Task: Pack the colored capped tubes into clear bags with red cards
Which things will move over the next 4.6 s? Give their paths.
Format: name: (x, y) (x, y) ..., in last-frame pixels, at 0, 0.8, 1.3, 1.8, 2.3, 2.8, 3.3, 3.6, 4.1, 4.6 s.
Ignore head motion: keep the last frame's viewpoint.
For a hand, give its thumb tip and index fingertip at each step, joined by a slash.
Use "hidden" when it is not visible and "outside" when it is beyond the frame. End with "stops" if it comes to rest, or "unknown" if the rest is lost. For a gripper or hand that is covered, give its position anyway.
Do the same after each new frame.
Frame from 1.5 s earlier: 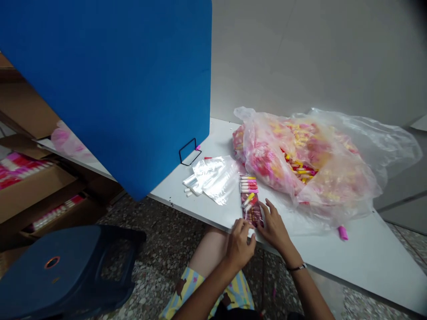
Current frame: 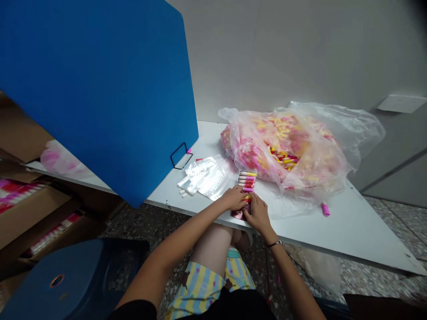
clear bag of colored capped tubes: (246, 182) (246, 182) (245, 185) (241, 182) (240, 183) (238, 185) (244, 187) (245, 185) (243, 185) (245, 204)
dark red printed card: (239, 210) (239, 208) (239, 208) (239, 208) (239, 208) (243, 206) (250, 212) (257, 232) (389, 230) (350, 235)
small bunch of colored capped tubes: (246, 197) (240, 201) (240, 195) (241, 191) (239, 192) hidden hidden hidden hidden hidden
left hand: (246, 204)/(249, 197) (234, 206)/(239, 196) (232, 205)/(235, 200) (232, 203)/(236, 203) (233, 206)/(237, 203) (237, 207)/(237, 196) (247, 203)/(256, 194) (251, 202)/(257, 191) (251, 208)/(252, 190) (238, 229)/(248, 222)
right hand: (245, 208)/(249, 193) (245, 208)/(244, 196) (241, 202)/(240, 199) (240, 195)/(242, 191) (244, 193)/(242, 192) (248, 206)/(255, 209) (255, 218)/(256, 227) (270, 247)/(276, 263) (418, 295)/(416, 300) (347, 260)/(371, 267)

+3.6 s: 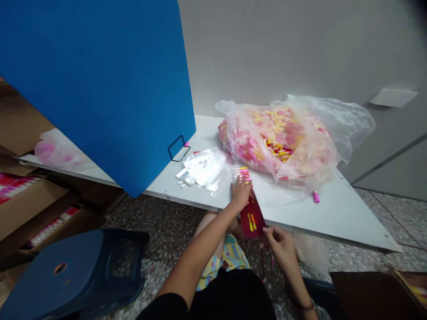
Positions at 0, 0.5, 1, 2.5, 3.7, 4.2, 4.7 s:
clear bag of colored capped tubes: (241, 176) (239, 175) (241, 192) (228, 280) outside outside hidden
dark red printed card: (251, 216) (367, 210) (335, 218) (335, 212) stops
left hand: (246, 192)/(252, 181) (246, 197)/(248, 180) (233, 215)/(243, 209) (220, 257)/(222, 264) unknown
right hand: (262, 228)/(267, 242) (386, 261)/(384, 266) (331, 239)/(351, 245) (244, 262)/(235, 274) outside outside (370, 238)/(362, 225)

